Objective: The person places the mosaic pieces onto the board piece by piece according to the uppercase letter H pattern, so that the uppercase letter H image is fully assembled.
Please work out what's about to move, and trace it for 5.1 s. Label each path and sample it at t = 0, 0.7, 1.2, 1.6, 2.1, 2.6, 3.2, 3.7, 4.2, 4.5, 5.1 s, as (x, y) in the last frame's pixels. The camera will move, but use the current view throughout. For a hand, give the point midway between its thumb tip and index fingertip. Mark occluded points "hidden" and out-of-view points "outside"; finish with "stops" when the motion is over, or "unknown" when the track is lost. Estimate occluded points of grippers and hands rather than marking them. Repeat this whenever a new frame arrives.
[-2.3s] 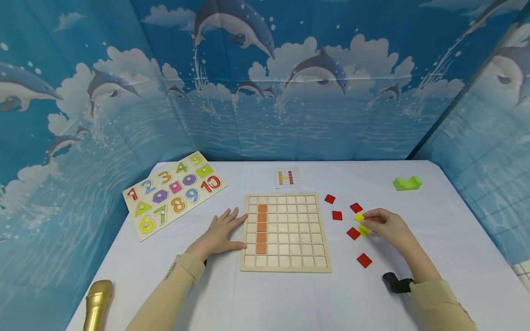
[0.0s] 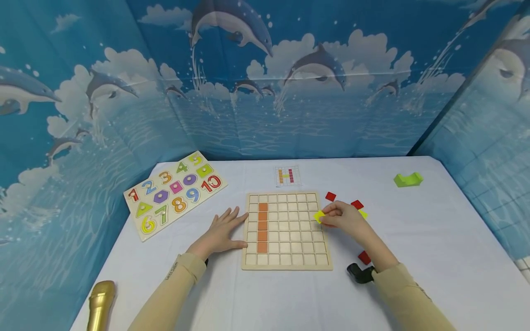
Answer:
yellow square tile: (319, 216) (273, 225) stops
yellow square tile: (364, 215) (364, 215) (364, 215) (364, 215) (364, 215) (364, 215) (364, 215) (361, 215) (360, 214) (361, 215) (327, 212)
right hand: (329, 217) (283, 222) (282, 224) (282, 224) (284, 222) (329, 210) (370, 206) (371, 208) (370, 217) (371, 217) (335, 213)

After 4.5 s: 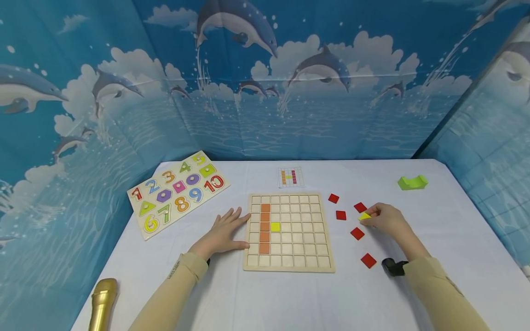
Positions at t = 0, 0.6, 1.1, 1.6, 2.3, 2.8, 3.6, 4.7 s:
yellow square tile: (364, 217) (330, 213) (287, 222) (285, 227) stops
right hand: (374, 220) (338, 215) (296, 221) (294, 225) (301, 221) (353, 233) (377, 253) (372, 254)

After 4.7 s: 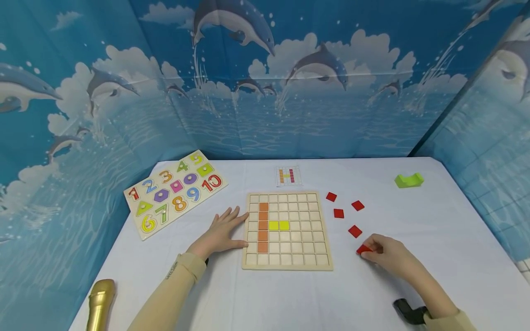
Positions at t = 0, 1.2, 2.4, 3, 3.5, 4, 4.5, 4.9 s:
red square tile: (363, 250) (293, 205) stops
red square tile: (355, 231) (355, 231) (355, 231) (355, 231) (354, 231) (355, 229) (354, 229) (335, 215)
right hand: (370, 252) (302, 203) (319, 204) (361, 223) (362, 227) (362, 232) (362, 232) (345, 217)

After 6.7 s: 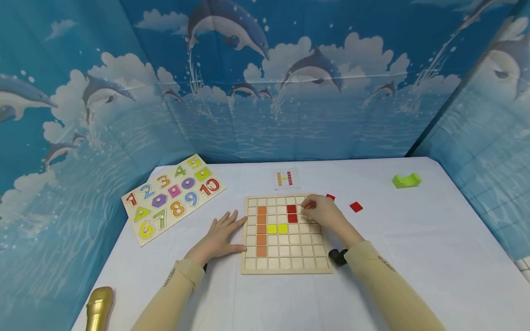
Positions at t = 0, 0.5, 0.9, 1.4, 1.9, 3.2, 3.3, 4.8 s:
red square tile: (337, 214) (337, 214) (336, 216) (337, 215) (338, 214) (293, 223) (293, 226) (294, 228)
right hand: (310, 210) (337, 206) (342, 209) (343, 214) (344, 217) (301, 223) (300, 223) (362, 201)

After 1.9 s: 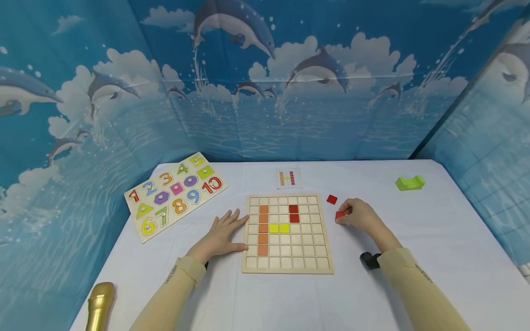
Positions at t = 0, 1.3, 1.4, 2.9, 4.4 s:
red square tile: (340, 215) (295, 223) (295, 226) stops
right hand: (347, 218) (303, 223) (303, 224) (365, 203) (368, 209)

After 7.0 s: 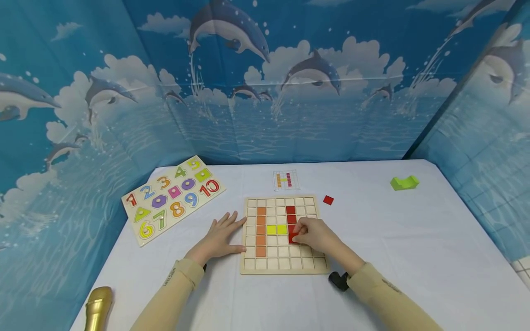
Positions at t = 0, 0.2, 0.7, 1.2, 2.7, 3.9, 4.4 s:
right hand: (303, 238) (302, 238) (303, 239) (312, 226) (338, 198) stops

